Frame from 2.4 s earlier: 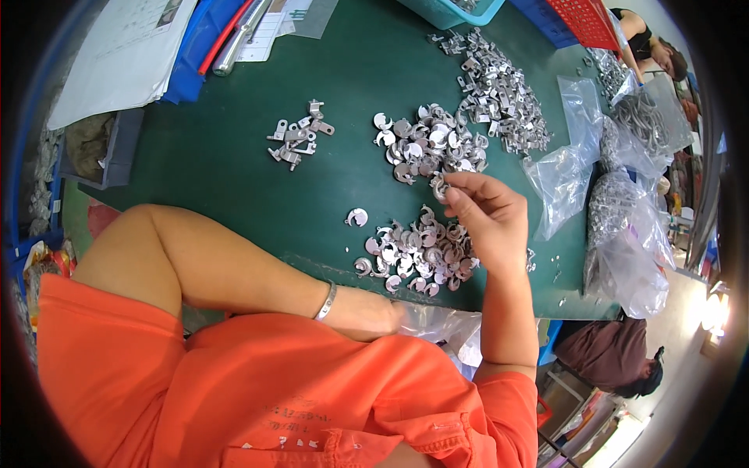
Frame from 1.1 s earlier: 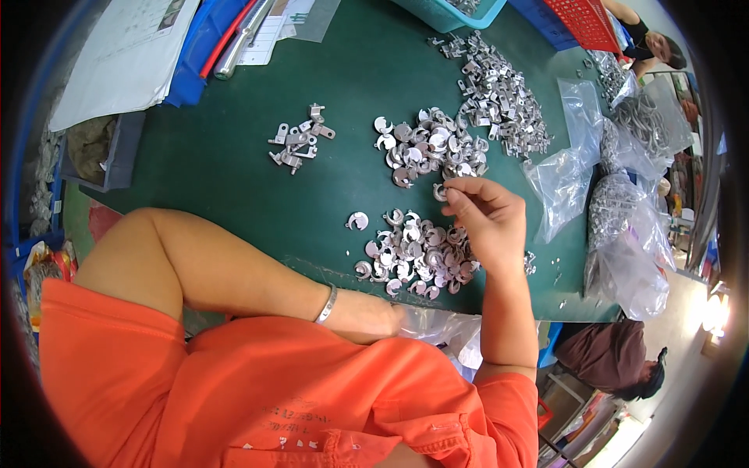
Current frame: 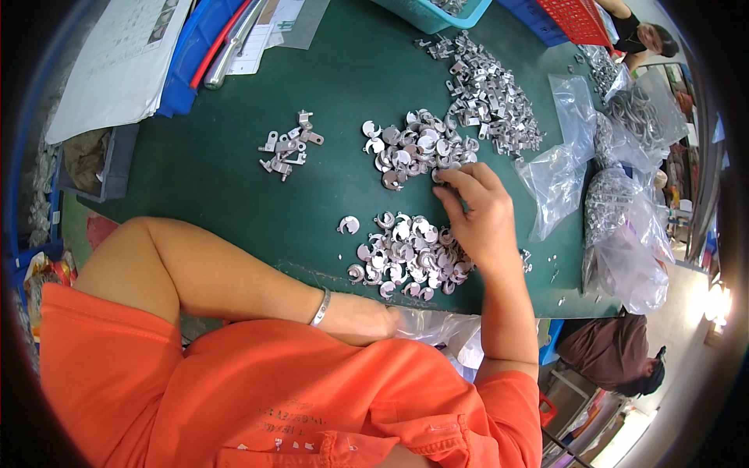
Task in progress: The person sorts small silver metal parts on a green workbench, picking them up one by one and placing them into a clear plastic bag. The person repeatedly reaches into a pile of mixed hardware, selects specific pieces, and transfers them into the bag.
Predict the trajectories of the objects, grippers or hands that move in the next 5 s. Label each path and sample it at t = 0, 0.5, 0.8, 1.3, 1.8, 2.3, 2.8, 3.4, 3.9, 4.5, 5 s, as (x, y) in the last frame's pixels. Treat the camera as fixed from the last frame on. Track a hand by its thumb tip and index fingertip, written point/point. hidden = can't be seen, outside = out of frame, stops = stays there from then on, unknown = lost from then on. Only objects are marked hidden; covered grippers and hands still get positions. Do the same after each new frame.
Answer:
round silver notched part: (438, 177) (461, 202) hidden hidden hidden hidden hidden hidden hidden hidden hidden
round silver notched part: hidden (454, 185) (456, 184) (472, 191) (440, 211) stops
round silver notched part: hidden hidden hidden hidden (462, 170) (467, 194) (457, 225) hidden hidden hidden hidden
round silver notched part: hidden hidden hidden (454, 186) (454, 186) (454, 186) (454, 186) (469, 204) hidden hidden hidden
left hand: (382, 339)/(372, 326) (376, 341)/(369, 330) (376, 340)/(369, 329) (374, 340)/(370, 330) (371, 341)/(365, 331) (364, 338)/(368, 329) stops
right hand: (447, 189)/(448, 180) (474, 194)/(464, 192) (455, 194)/(456, 180) (481, 190)/(474, 181) (471, 175)/(471, 165) (484, 202)/(485, 192) (462, 221)/(465, 205) (474, 209)/(467, 200) (471, 186)/(468, 173) (482, 172)/(483, 162) (476, 193)/(474, 182)

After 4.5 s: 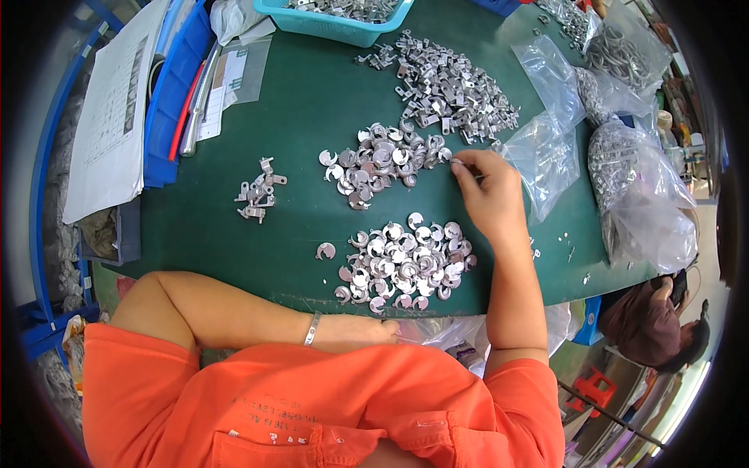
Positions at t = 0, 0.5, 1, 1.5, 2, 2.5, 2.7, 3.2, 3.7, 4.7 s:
round silver notched part: hidden hidden (448, 175) (438, 193) hidden hidden hidden hidden hidden hidden
round silver notched part: hidden hidden hidden hidden hidden hidden hidden (434, 142) (443, 158) hidden
right hand: (457, 168)/(457, 157) (450, 191)/(445, 181) (458, 182)/(456, 174) (446, 200)/(450, 189) (453, 162)/(449, 157) (448, 167)/(453, 156) (458, 161)/(454, 155) (450, 168)/(444, 154) (455, 155)/(449, 149) (456, 178)/(451, 168)

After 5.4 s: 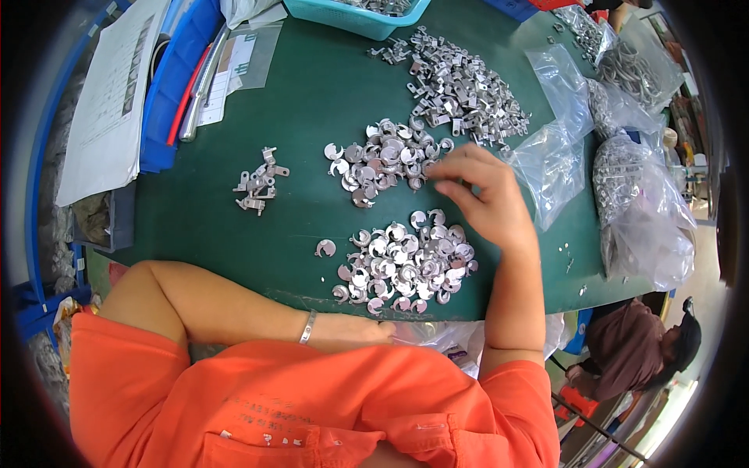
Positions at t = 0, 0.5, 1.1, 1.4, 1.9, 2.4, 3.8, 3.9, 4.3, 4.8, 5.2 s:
round silver notched part: (429, 171) (450, 236) hidden hidden hidden hidden hidden hidden hidden hidden hidden
round silver notched part: hidden hidden hidden hidden hidden hidden hidden (417, 160) (434, 159) hidden hidden
round silver notched part: hidden hidden hidden hidden hidden hidden hidden hidden hidden (424, 170) (439, 177)
right hand: (442, 195)/(439, 184) (462, 222)/(456, 218) (450, 195)/(444, 182) (453, 161)/(448, 153) (453, 156)/(447, 144) (424, 191)/(420, 179) (432, 183)/(427, 172) (426, 164)/(423, 151) (442, 166)/(439, 156) (439, 168)/(435, 157) (448, 171)/(441, 163)

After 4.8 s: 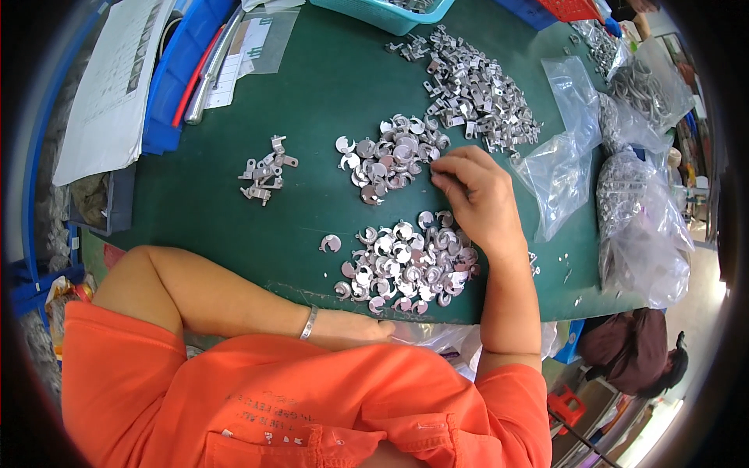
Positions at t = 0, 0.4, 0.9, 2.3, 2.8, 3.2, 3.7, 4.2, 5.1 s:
round silver notched part: (434, 171) (449, 179) (436, 185) hidden hidden hidden hidden hidden hidden
round silver notched part: hidden hidden hidden hidden (426, 146) (457, 162) hidden hidden hidden
right hand: (451, 170)/(447, 159) (459, 174)/(453, 166) (476, 172)/(471, 163) (464, 154)/(464, 151) (439, 148)/(438, 136) (463, 161)/(455, 159) (448, 159)/(449, 156) (451, 167)/(449, 155) (460, 147)/(460, 136)

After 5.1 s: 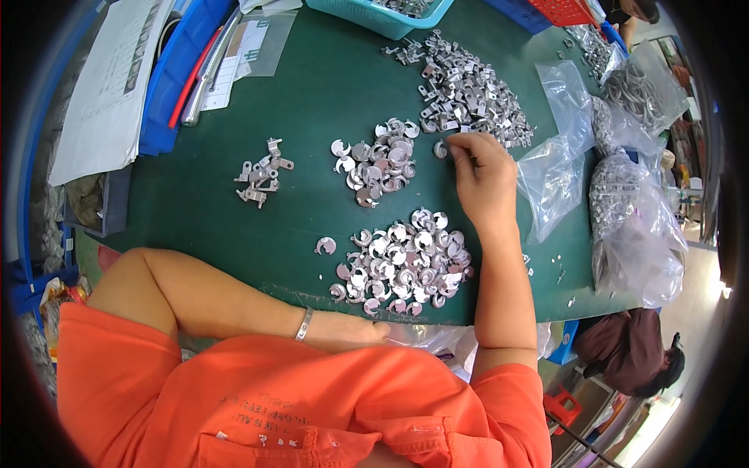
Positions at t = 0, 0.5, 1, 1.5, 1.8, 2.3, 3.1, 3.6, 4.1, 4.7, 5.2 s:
round silver notched part: hidden hidden hidden (399, 155) (432, 157) (428, 220) hidden hidden hidden hidden hidden
round silver notched part: hidden hidden hidden hidden hidden hidden (402, 183) (381, 220) hidden hidden hidden
round silver notched part: hidden hidden hidden hidden hidden hidden hidden hidden (365, 201) (372, 194) (390, 195)
left hand: (374, 352)/(374, 337) (376, 349)/(375, 337) (382, 346)/(377, 336) (385, 348)/(376, 337) (380, 350)/(372, 343) (376, 353)/(374, 340) (375, 351)/(371, 341) (378, 351)/(373, 341) (379, 349)/(376, 339) (385, 346)/(374, 340) (393, 340)/(376, 343)
right hand: (454, 151)/(454, 140) (453, 185)/(446, 178) (454, 153)/(446, 158) (409, 161)/(405, 141) (443, 157)/(430, 144) (441, 220)/(433, 210) (411, 192)/(412, 176) (398, 227)/(395, 213) (404, 189)/(399, 179) (387, 195)/(382, 185) (396, 198)/(394, 182)

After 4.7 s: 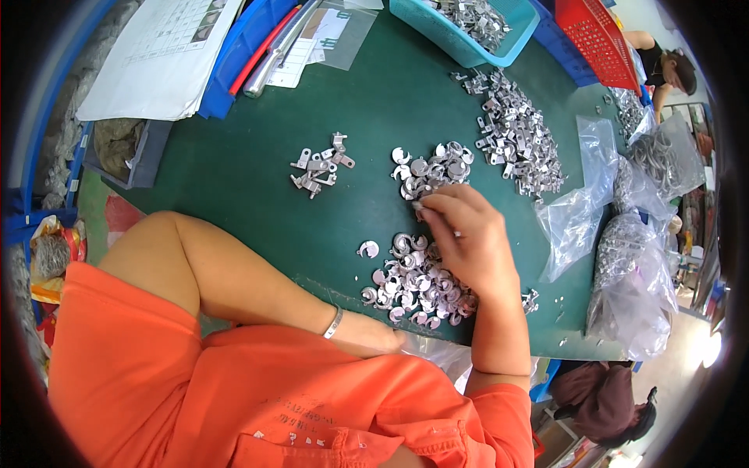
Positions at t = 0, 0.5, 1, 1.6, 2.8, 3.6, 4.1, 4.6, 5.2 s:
round silver notched part: hidden hidden hidden hidden hidden (450, 175) (481, 233) stops
round silver notched part: hidden hidden hidden hidden hidden hidden hidden (500, 185) (483, 207)
right hand: (434, 213)/(433, 202) (438, 217)/(439, 201) (443, 220)/(437, 205) (446, 190)/(450, 173) (474, 211)/(474, 201) (464, 183)/(463, 167) (491, 214)/(484, 207) (499, 186)/(493, 179) (486, 214)/(486, 200)

